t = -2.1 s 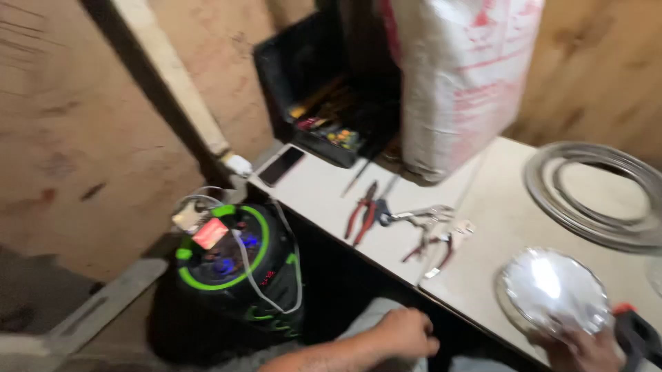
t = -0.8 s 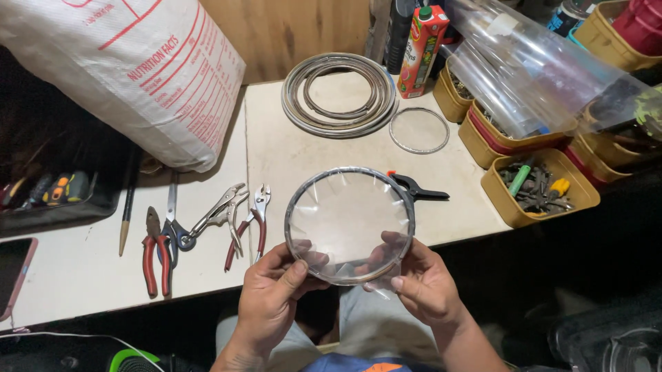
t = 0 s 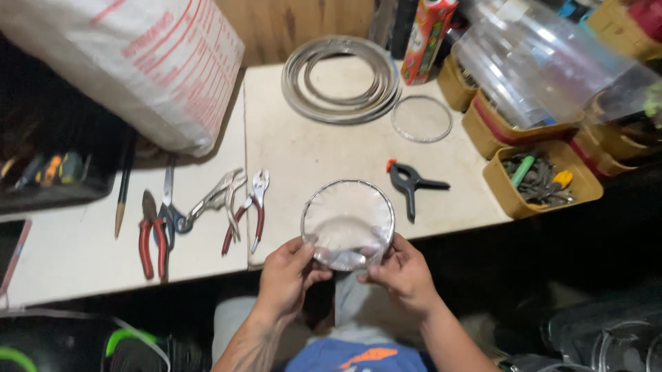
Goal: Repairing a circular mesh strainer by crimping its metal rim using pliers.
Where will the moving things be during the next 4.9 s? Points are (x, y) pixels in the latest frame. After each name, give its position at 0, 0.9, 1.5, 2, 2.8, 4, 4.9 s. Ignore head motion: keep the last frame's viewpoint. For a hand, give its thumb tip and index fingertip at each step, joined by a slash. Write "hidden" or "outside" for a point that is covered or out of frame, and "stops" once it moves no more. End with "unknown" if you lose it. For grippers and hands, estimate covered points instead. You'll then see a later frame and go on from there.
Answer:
silver locking pliers: (218, 196) (218, 196) (218, 196) (218, 196) (224, 190) (259, 293) (337, 301)
left hand: (312, 244)/(318, 245) (313, 258)/(306, 256) (353, 265)/(351, 260) (352, 256)/(351, 253) (211, 204)/(204, 196) (277, 323)/(283, 282) (334, 354)/(336, 287)
right hand: (371, 272)/(374, 233) (356, 273)/(365, 253) (356, 266)/(363, 252) (359, 264)/(368, 254) (354, 265)/(363, 261) (352, 257)/(356, 252) (349, 253)/(355, 249)

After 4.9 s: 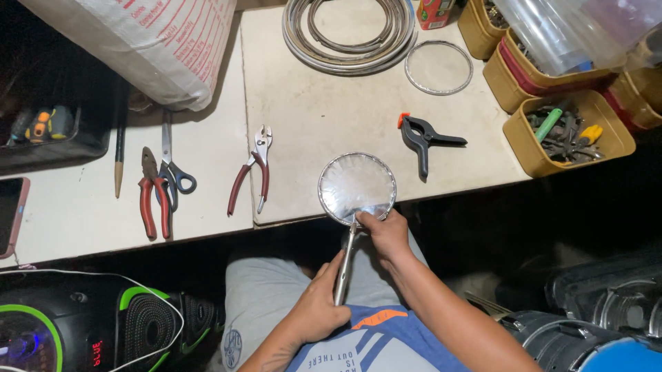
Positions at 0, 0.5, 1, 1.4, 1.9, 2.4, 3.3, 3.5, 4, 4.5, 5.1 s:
silver locking pliers: (346, 260) (351, 263) (352, 263) (352, 263) (352, 262) (353, 262) (352, 262) (351, 261) (344, 249) (350, 235) (355, 246)
left hand: (343, 311)/(345, 247) (348, 310)/(345, 250) (349, 309)/(352, 259) (352, 305)/(352, 294) (351, 304)/(353, 296) (352, 304)/(351, 294) (351, 299)/(345, 298) (351, 297)/(345, 299) (355, 273)/(343, 289) (351, 245)/(328, 281) (265, 179)/(254, 182)
right hand: (358, 213)/(364, 210) (357, 213)/(365, 212) (357, 213)/(366, 213) (357, 213)/(366, 213) (358, 214)/(364, 215) (357, 213)/(363, 211) (358, 212)/(364, 213) (357, 211)/(363, 214) (372, 248)/(384, 226) (332, 308)/(308, 302) (323, 309)/(338, 315)

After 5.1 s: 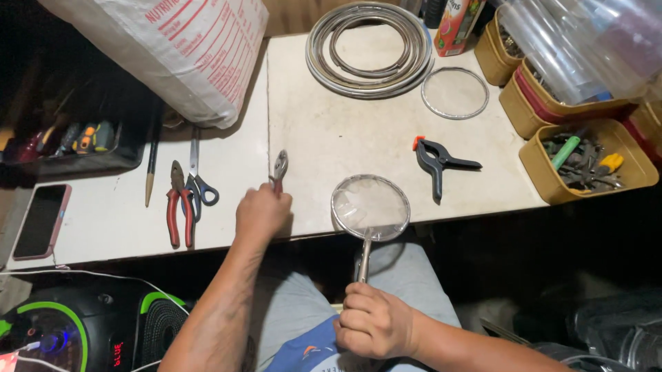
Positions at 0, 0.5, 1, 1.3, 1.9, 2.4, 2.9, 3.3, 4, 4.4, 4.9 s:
silver locking pliers: (364, 265) (365, 260) (376, 256) (378, 259) (379, 269) (374, 265) (370, 257) (365, 264) (365, 261) (364, 262) (359, 266)
slip-joint pliers with dark red handles: (277, 181) (324, 264) (335, 268) (339, 269) (338, 270) (336, 267) (337, 265) (339, 268) (343, 266) (344, 268) (337, 268)
left hand: (282, 194)/(272, 196) (319, 298)/(331, 284) (320, 311)/(343, 283) (326, 307)/(349, 280) (327, 298)/(346, 286) (328, 292)/(324, 302) (330, 296)/(346, 287) (331, 295)/(344, 294) (333, 296)/(347, 288) (332, 297)/(345, 295) (329, 301)/(341, 294)
right hand: (331, 325)/(345, 332) (331, 322)/(344, 329) (347, 317)/(362, 327) (347, 322)/(362, 330) (349, 333)/(374, 337) (341, 327)/(362, 335) (334, 323)/(350, 330) (328, 323)/(344, 335) (328, 323)/(344, 331) (326, 320)/(343, 333) (320, 325)/(332, 333)

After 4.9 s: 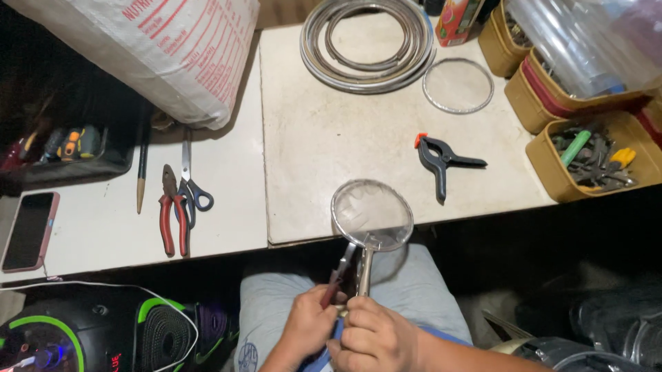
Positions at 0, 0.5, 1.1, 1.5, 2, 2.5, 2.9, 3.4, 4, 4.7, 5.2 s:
silver locking pliers: (364, 278) (364, 279) (364, 278) (359, 279) (352, 277) (349, 274) (346, 271) (347, 269) (350, 269) (355, 269) (358, 272)
slip-joint pliers with dark red handles: (339, 273) (325, 269) (326, 268) (321, 266) (322, 268) (322, 267) (323, 268) (328, 267) (312, 264) stops
left hand: (332, 307)/(344, 299) (314, 302)/(327, 291) (312, 298)/(324, 298) (306, 303)/(307, 305) (311, 303)/(311, 305) (312, 296)/(310, 303) (310, 306)/(321, 304) (325, 298)/(314, 306) (301, 298)/(312, 295) (302, 295)/(308, 298) (300, 297)/(307, 298)
right hand: (324, 343)/(337, 351) (338, 358)/(345, 354) (341, 357)/(347, 355) (324, 355)/(341, 354) (321, 349)/(334, 348) (314, 346)/(331, 346) (312, 361)/(319, 342) (311, 335)/(325, 339) (316, 336)/(328, 340) (326, 336)/(340, 342) (333, 340)/(342, 343)

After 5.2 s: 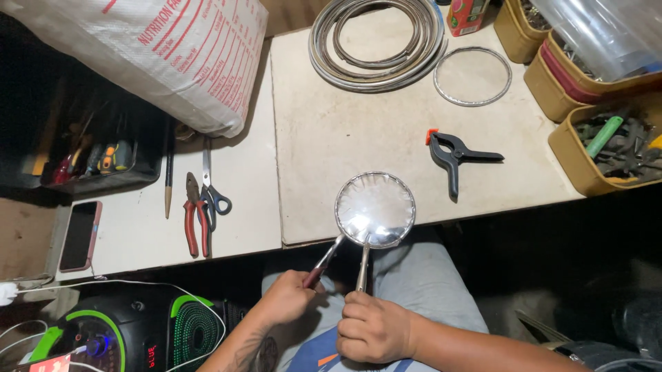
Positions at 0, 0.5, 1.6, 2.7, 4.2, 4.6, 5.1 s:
round metal-rimmed mesh strainer: (375, 210) (377, 212) (373, 212) (376, 221) (378, 187) (373, 186) (379, 208)
silver locking pliers: (362, 273) (367, 276) (361, 274) (377, 282) (358, 252) (350, 252) (340, 271)
slip-joint pliers with dark red handles: (324, 262) (323, 261) (335, 269) (357, 275) (295, 196) stops
left hand: (313, 297)/(320, 297) (316, 290)/(305, 292) (323, 304)/(321, 305) (352, 295)/(357, 281) (340, 237)/(335, 256) (357, 281)/(361, 266) (326, 312)/(349, 287)
right hand: (336, 339)/(347, 342) (345, 345)/(356, 346) (335, 339)/(345, 342) (356, 358)/(385, 359) (339, 298)/(331, 298) (352, 315)/(351, 292) (392, 251)/(399, 231)

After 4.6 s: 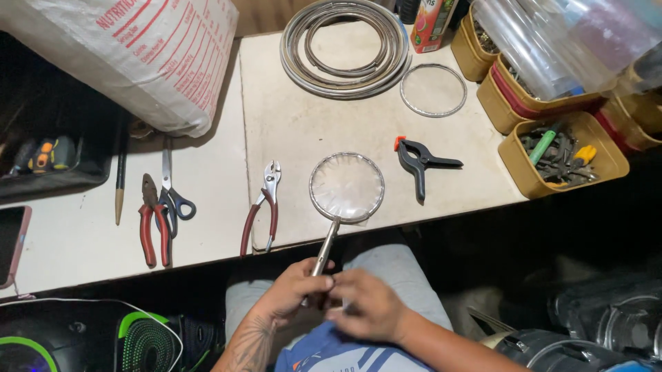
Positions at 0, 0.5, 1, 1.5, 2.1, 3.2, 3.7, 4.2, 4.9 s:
round metal-rimmed mesh strainer: (346, 188) (353, 211) (358, 209) (364, 209) (371, 202) (369, 205) stops
silver locking pliers: (324, 254) (314, 274) (317, 274) (327, 272) (336, 284) (345, 280) (352, 276) stops
left hand: (332, 283)/(335, 268) (301, 317)/(324, 290) (309, 302)/(329, 283) (329, 320)/(337, 273) (337, 337)/(346, 287) (343, 332)/(353, 299) (351, 322)/(361, 290) (351, 320)/(362, 294) (355, 318)/(359, 305)
right hand: (330, 317)/(328, 294) (364, 252)/(370, 233) (353, 252)/(364, 232) (353, 237)/(356, 238) (366, 229)/(361, 247) (365, 232)/(377, 246) (365, 228)/(371, 240) stops

